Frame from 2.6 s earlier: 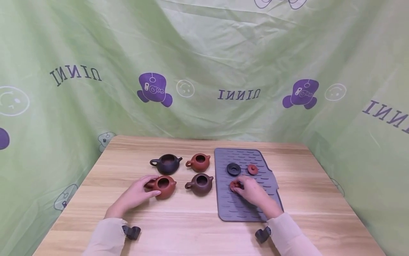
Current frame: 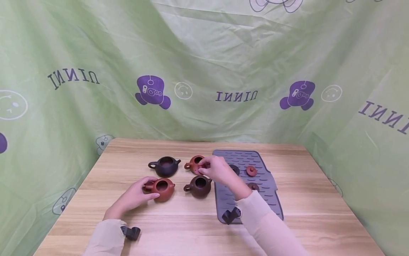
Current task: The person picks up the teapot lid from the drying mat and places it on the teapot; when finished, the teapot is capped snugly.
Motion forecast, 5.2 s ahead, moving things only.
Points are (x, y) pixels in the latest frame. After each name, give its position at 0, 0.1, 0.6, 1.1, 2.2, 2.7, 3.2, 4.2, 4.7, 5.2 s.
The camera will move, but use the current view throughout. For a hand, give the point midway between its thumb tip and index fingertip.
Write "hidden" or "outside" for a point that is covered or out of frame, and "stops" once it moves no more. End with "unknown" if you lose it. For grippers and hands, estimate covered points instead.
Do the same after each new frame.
red clay teapot lid: (199, 169) (194, 169) (176, 173) (165, 180) (160, 186) stops
left hand: (158, 188) (158, 189) (158, 189) (158, 188) (158, 189) (158, 189) (158, 189) (165, 180) (181, 179) (190, 180)
right hand: (198, 169) (194, 169) (176, 174) (163, 180) (159, 186) (159, 186) (159, 185) (201, 174) (229, 175) (247, 180)

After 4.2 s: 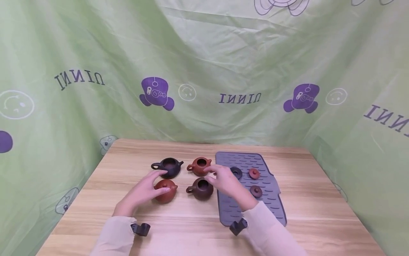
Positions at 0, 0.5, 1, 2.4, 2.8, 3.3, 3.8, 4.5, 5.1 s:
brown clay teapot lid: (256, 191) (256, 191) (256, 191) (256, 190) (255, 189) (245, 183) (226, 178) (209, 180) (203, 183)
left hand: (168, 182) (184, 180) (193, 182) (201, 186) stops
right hand: (204, 175) (232, 177) (250, 182) (257, 191) (257, 189) (246, 184) (227, 178) (209, 180) (203, 183)

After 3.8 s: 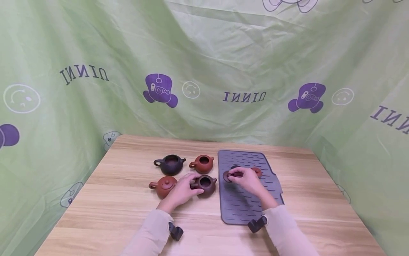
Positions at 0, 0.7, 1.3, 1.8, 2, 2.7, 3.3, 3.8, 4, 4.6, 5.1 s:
brown clay teapot lid: (229, 176) (212, 178) (206, 181) stops
right hand: (229, 177) (212, 178) (205, 181) (205, 182) (205, 182) (205, 182) (208, 179) (222, 171) (228, 169) (238, 168) (238, 169)

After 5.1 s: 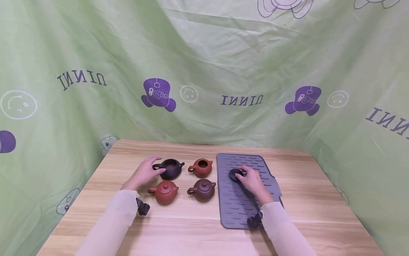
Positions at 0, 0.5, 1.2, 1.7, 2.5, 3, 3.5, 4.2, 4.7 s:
black teapot lid: (236, 175) (236, 175) (235, 175) (236, 175) (219, 162) (200, 158) (185, 160) (171, 162) (168, 164)
right hand: (237, 172) (236, 173) (237, 174) (236, 174) (219, 162) (201, 158) (184, 159) (170, 161) (167, 163)

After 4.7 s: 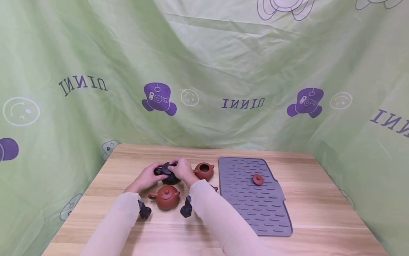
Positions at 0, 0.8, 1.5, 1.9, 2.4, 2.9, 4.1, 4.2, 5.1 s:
left hand: (165, 171) (165, 171) (166, 171) (166, 171) (166, 172) (166, 171) (175, 165) (178, 164) (198, 167)
right hand: (168, 167) (169, 164) (169, 168) (170, 168) (169, 169) (170, 169) (208, 153) (213, 153) (253, 166)

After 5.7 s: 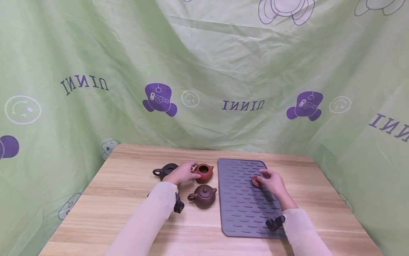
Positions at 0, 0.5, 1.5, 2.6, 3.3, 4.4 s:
red clay teapot lid: (257, 181) (257, 181) (256, 179) (231, 167) (215, 166) (203, 168)
right hand: (260, 176) (258, 180) (256, 180) (231, 167) (216, 165) (203, 167)

